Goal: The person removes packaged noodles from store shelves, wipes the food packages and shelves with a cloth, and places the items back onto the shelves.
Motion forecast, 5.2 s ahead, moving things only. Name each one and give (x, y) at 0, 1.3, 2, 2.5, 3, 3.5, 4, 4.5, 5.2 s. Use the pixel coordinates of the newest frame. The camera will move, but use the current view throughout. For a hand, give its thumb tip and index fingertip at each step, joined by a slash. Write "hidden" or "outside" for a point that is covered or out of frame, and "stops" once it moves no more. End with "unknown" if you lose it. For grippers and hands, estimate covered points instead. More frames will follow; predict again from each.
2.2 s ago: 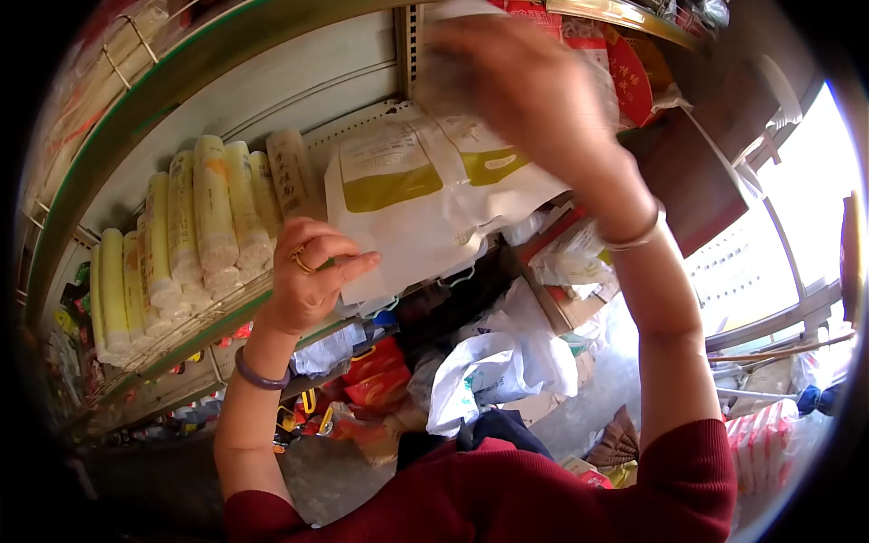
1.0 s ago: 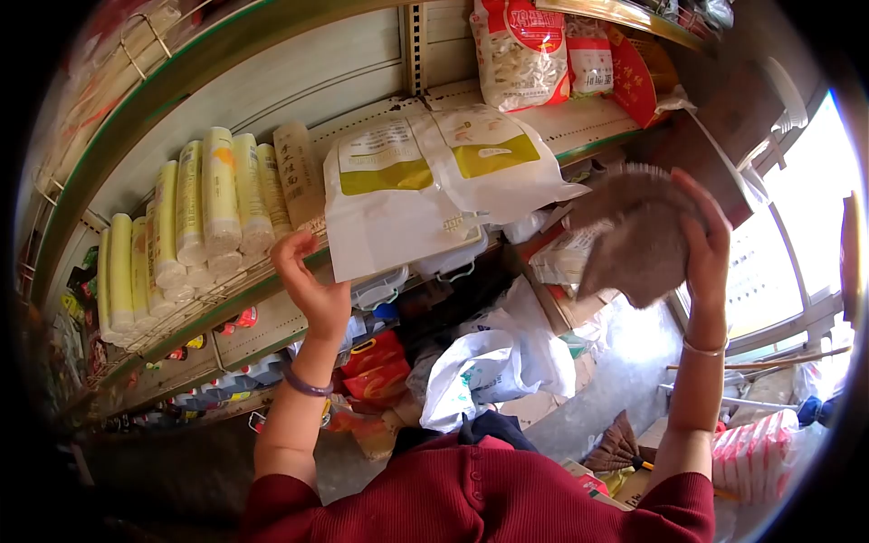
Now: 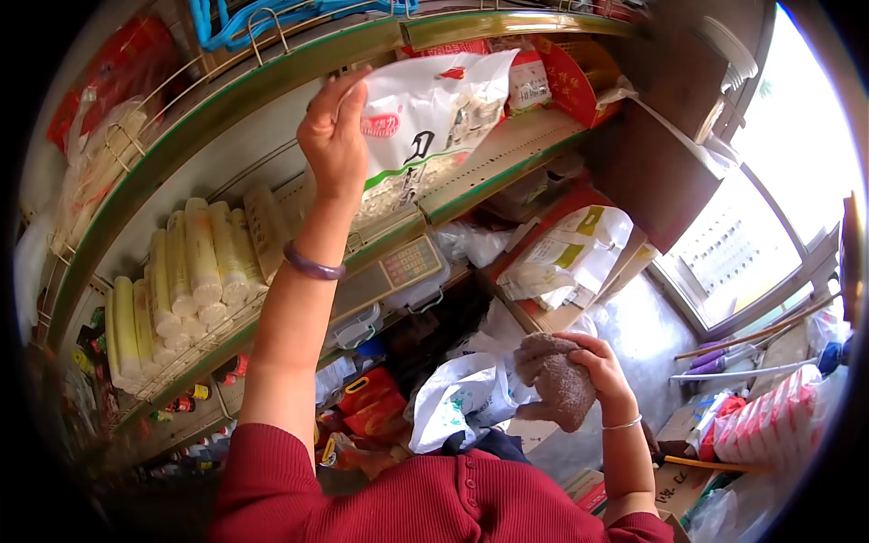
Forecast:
gray-brown cleaning cloth: (557, 380) (370, 162) (295, 188) (307, 183) (349, 203) (337, 170) (321, 213) (317, 232) (509, 256)
white and green noodle bag: (414, 136) (324, 425) (324, 425) (325, 433) (325, 437) (335, 443) (326, 453) (331, 438) (314, 458)
left hand: (366, 87)/(367, 74) (285, 463)/(288, 464) (291, 469)/(295, 469) (294, 472)/(298, 471) (297, 480)/(300, 477) (304, 487)/(309, 486) (301, 490)/(305, 489) (298, 485)/(303, 482) (285, 494)/(291, 492)
right hand: (573, 355)/(557, 338) (375, 163)/(384, 158) (304, 194)/(307, 190) (326, 188)/(328, 184) (368, 196)/(355, 188) (350, 173)/(341, 169) (335, 211)/(320, 199) (342, 238)/(326, 227) (499, 229)/(497, 224)

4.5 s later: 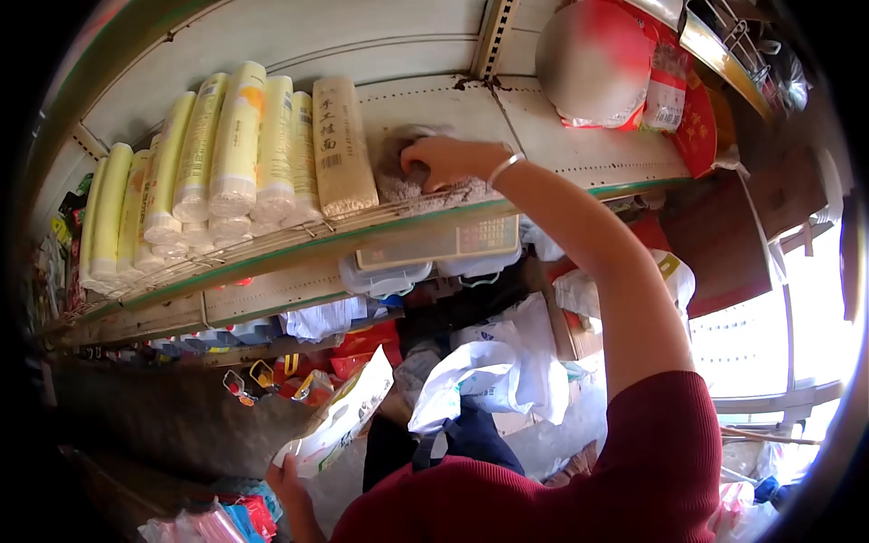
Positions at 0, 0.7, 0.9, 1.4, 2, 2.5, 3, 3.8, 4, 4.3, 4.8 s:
gray-brown cleaning cloth: (410, 163) (607, 282) (617, 230) (526, 426) (538, 369) (551, 206) (491, 148) (452, 121) (449, 123) (622, 336) (612, 454)
white and green noodle bag: (342, 415) (320, 438) (317, 433) (394, 452) (642, 209) (583, 107) (503, 65) (494, 49) (494, 54) (520, 46) (520, 46)
left hand: (287, 457)/(292, 452) (271, 467)/(277, 464) (260, 465)/(265, 460) (219, 467)/(215, 434) unknown
right hand: (442, 184)/(424, 161) (614, 253)/(607, 242) (625, 200)/(618, 179) (506, 413)/(484, 374) (591, 315)/(529, 308) (597, 151)/(557, 130) (531, 106)/(485, 93) (487, 84)/(458, 81) (485, 77)/(460, 80) (654, 304)/(623, 279) (633, 433)/(620, 418)

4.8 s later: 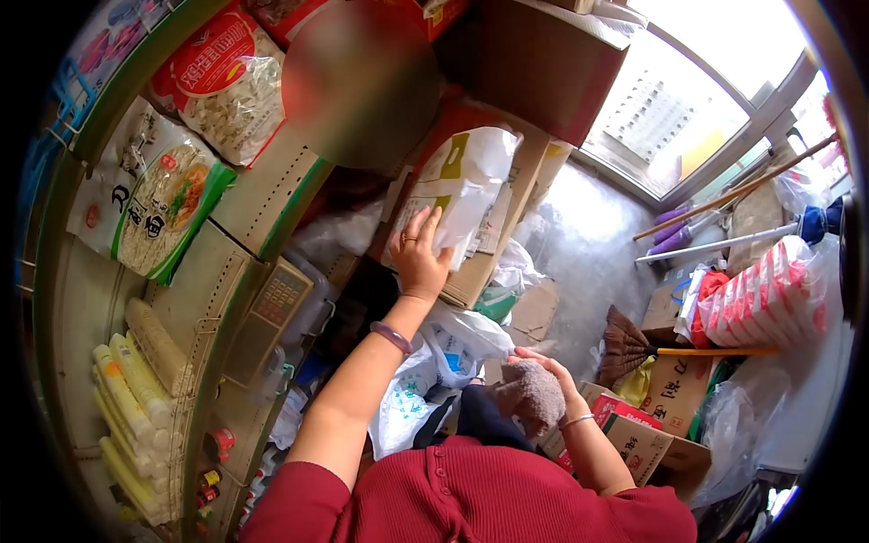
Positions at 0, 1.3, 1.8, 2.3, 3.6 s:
gray-brown cleaning cloth: (532, 396) (585, 168) (353, 308) (515, 124) (398, 302)
white and green noodle bag: (455, 190) (327, 314) (292, 347) (288, 370) (273, 172)
left hand: (451, 245)/(437, 211) (143, 343)/(174, 316) (118, 395)/(147, 368) (104, 450)/(113, 428) (31, 252)/(40, 233)
right hand: (541, 360)/(517, 351) (611, 147)/(605, 116) (394, 314)/(340, 233) (529, 126)/(530, 76) (401, 247)/(366, 250)

